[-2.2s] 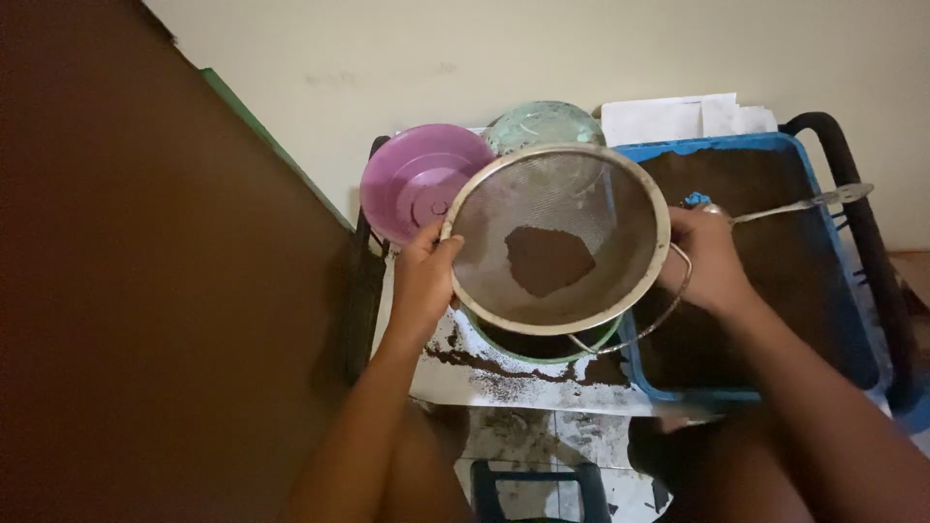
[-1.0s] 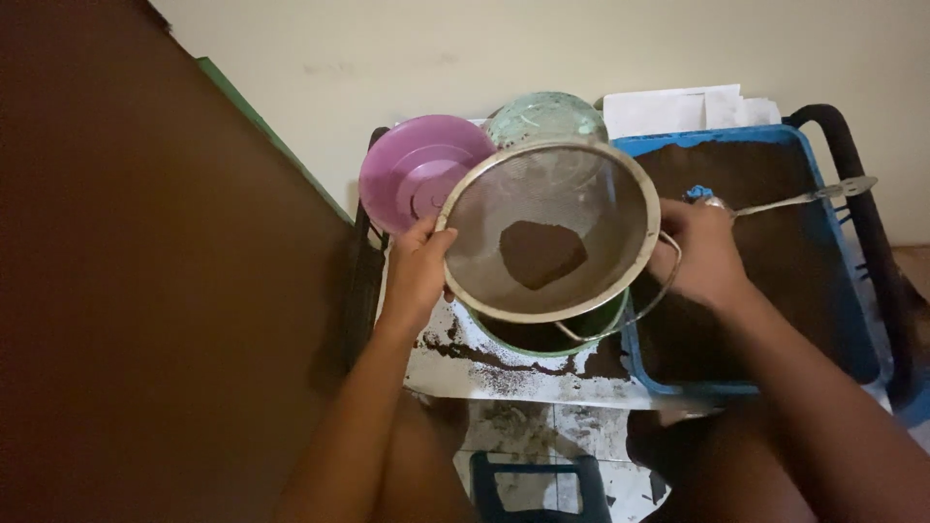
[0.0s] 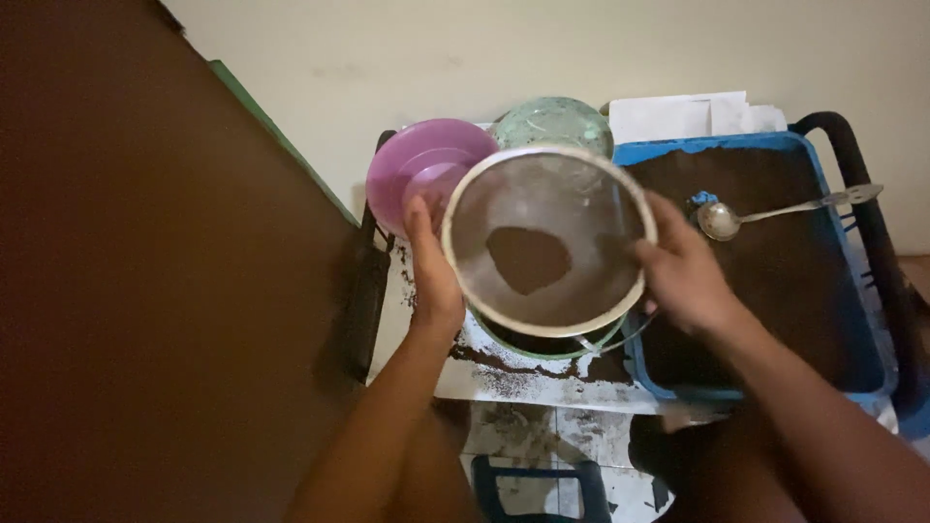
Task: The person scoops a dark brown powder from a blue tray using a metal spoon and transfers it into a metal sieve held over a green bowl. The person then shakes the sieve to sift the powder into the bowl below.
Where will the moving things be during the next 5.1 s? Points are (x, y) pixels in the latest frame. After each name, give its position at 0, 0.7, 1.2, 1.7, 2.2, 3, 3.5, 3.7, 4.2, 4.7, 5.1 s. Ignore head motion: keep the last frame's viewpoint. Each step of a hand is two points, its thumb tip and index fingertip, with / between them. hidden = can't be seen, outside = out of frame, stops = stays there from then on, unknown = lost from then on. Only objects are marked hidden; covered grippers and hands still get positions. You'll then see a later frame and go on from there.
round metal mesh sieve: (549, 241) (560, 239) (566, 216) (547, 246) (552, 249) (548, 256) (561, 230) (567, 223) (551, 242) (545, 256) (562, 222)
left hand: (415, 197)/(435, 181) (414, 184)/(417, 170) (419, 186)/(412, 169) (406, 202)/(425, 178) (408, 208)/(436, 185) (409, 207)/(440, 181) (415, 207)/(440, 180) (413, 206)/(438, 179) (408, 209)/(431, 180) (405, 208)/(430, 179) (422, 203)/(446, 186)
right hand: (642, 246)/(636, 203) (651, 244)/(645, 194) (657, 247)/(660, 180) (645, 246)/(630, 204) (641, 246)/(635, 195) (642, 249)/(630, 203) (657, 245)/(655, 192) (658, 249)/(651, 194) (636, 251)/(630, 202) (635, 266)/(622, 212) (646, 238)/(643, 197)

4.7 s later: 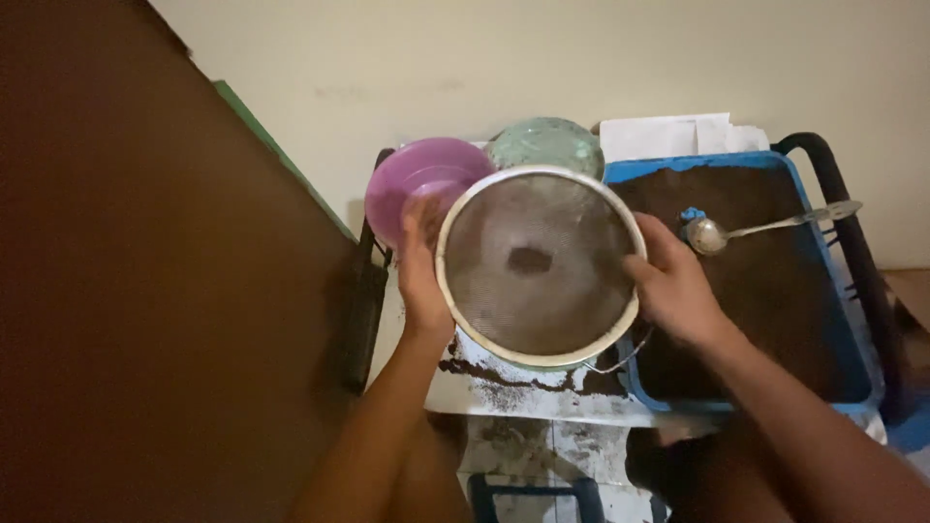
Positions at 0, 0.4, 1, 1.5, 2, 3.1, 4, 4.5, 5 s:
round metal mesh sieve: (541, 266) (557, 232) (562, 221) (562, 225) (563, 226) (563, 215) (565, 211) (547, 255) (559, 243)
left hand: (402, 218)/(426, 189) (418, 213)/(443, 197) (488, 302)/(492, 264) (492, 308)/(486, 280) (477, 290)/(468, 286) (404, 211)/(407, 189) (409, 218)/(419, 185) (421, 215)/(435, 182) (414, 217)/(435, 183)
right hand: (630, 275)/(616, 222) (640, 248)/(637, 208) (635, 254)/(636, 223) (636, 253)/(637, 223) (641, 256)/(644, 225) (638, 260)/(649, 209) (650, 249)/(653, 195) (634, 266)/(626, 206) (650, 257)/(645, 200)

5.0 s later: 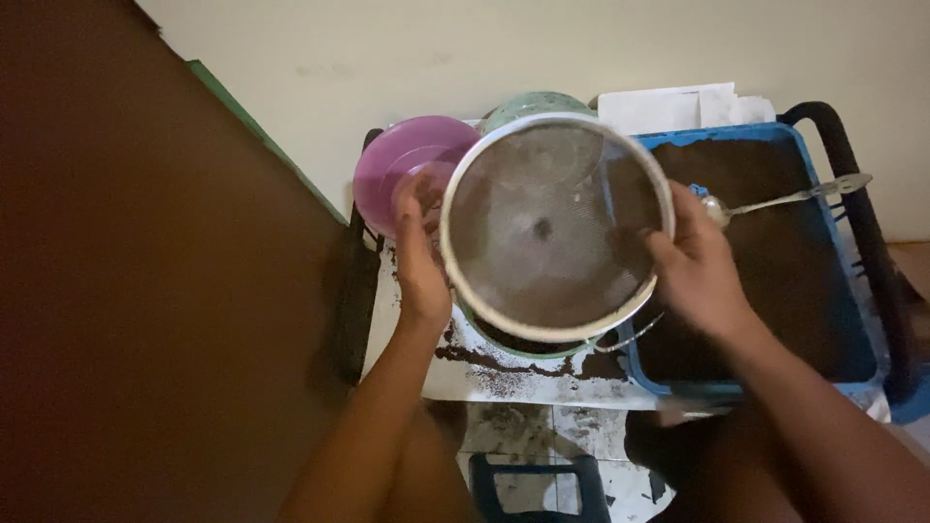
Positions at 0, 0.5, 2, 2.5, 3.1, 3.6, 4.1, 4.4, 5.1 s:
round metal mesh sieve: (557, 227) (543, 241) outside (652, 211) (582, 205) (572, 219) (535, 277) stops
long-handled metal spoon: (783, 200) (783, 200) (783, 200) (783, 200) (783, 200) (783, 200) (783, 200) (783, 200) (802, 199)
left hand: (404, 203)/(426, 167) (411, 202)/(428, 164) (513, 218)/(492, 175) (564, 299)/(551, 298) (522, 307)/(503, 278) (429, 227)/(435, 205) (458, 264)/(453, 246) (449, 260)/(453, 228) (459, 258)/(456, 235)
right hand: (650, 240)/(645, 180) (630, 252)/(623, 199) outside (740, 264)/(737, 215) (655, 248)/(661, 200) (653, 248)/(661, 203) (703, 240)/(710, 230) (861, 200)/(918, 190) (856, 188)/(869, 189)

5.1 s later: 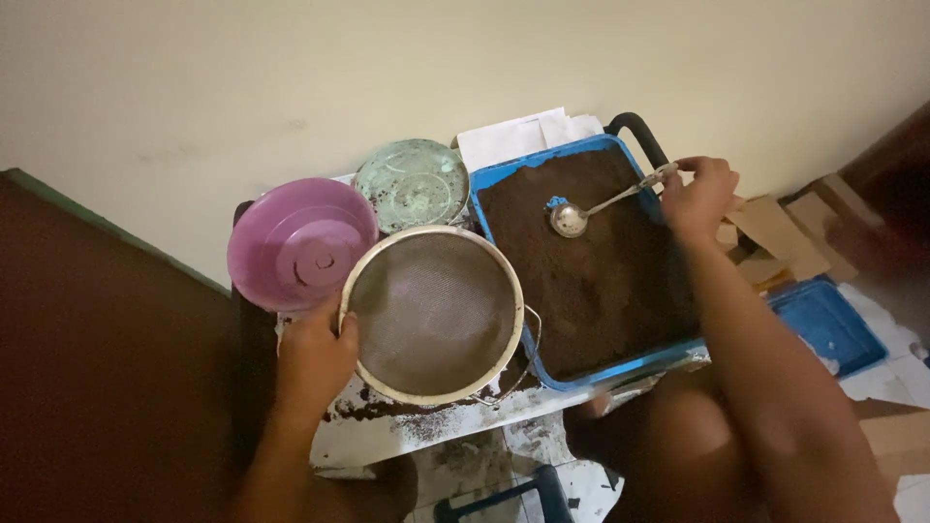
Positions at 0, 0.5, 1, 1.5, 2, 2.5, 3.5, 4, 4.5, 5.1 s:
long-handled metal spoon: (616, 199) (627, 199) (596, 199) (586, 196) (590, 196) (607, 196) (583, 185) (588, 192) (591, 201) (583, 210)
left hand: (349, 316)/(343, 292) (353, 318)/(354, 297) (361, 320)/(358, 299) (359, 322)/(362, 302) (354, 319)/(356, 300) stops
right hand: (671, 170)/(680, 168) (692, 144)/(685, 152) (651, 138)/(641, 146) (629, 151)/(616, 139) (629, 150)/(616, 140) (637, 135)/(624, 119) (616, 168)/(630, 138) (627, 160)/(609, 113) (643, 141)/(622, 111) (593, 174)/(608, 176)

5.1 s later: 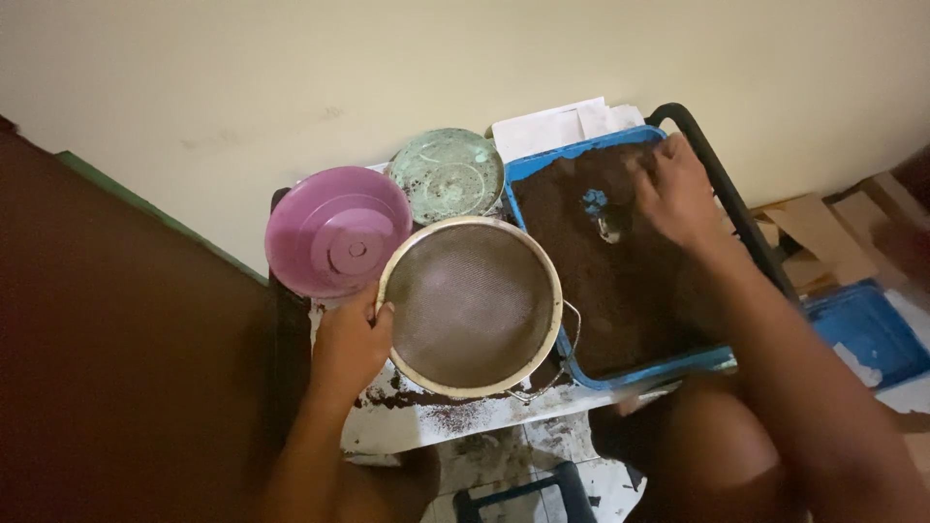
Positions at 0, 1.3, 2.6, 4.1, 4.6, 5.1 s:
long-handled metal spoon: (626, 206) (597, 185) (592, 189) (596, 184) (608, 171) (602, 178)
left hand: (388, 306)/(383, 287) (393, 283)/(373, 269) (388, 280)/(378, 274) stops
right hand: (631, 170)/(646, 174) (616, 181)/(613, 183) (599, 192)/(597, 190) (603, 188)/(602, 186) (628, 171)/(622, 171) (612, 179)/(608, 178)

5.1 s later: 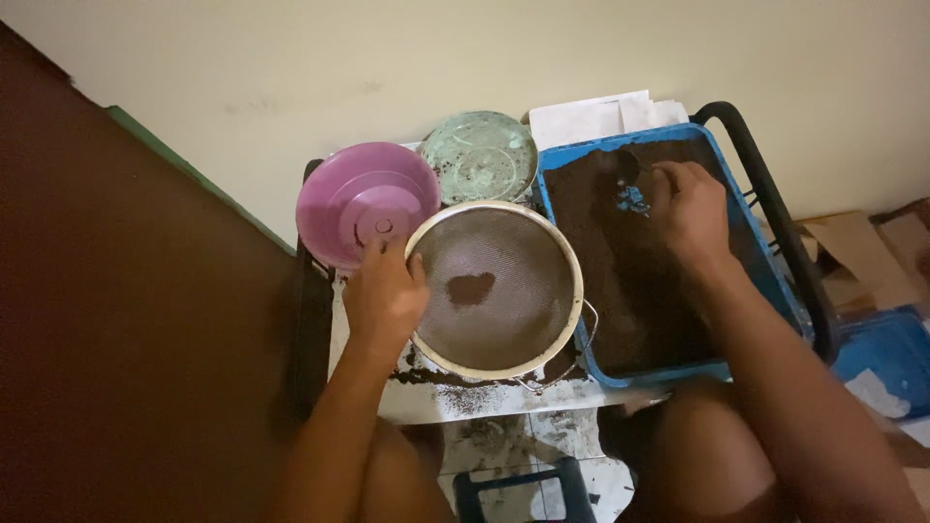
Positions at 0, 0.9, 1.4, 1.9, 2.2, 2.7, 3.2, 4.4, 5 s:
right hand: (658, 171)/(653, 170) (667, 187)/(658, 171) (674, 173)/(670, 170) (686, 170)/(676, 171) (676, 192)/(659, 180) (676, 171)/(672, 172) (644, 180)/(640, 175) (676, 178)/(673, 171) (661, 174)/(655, 176)

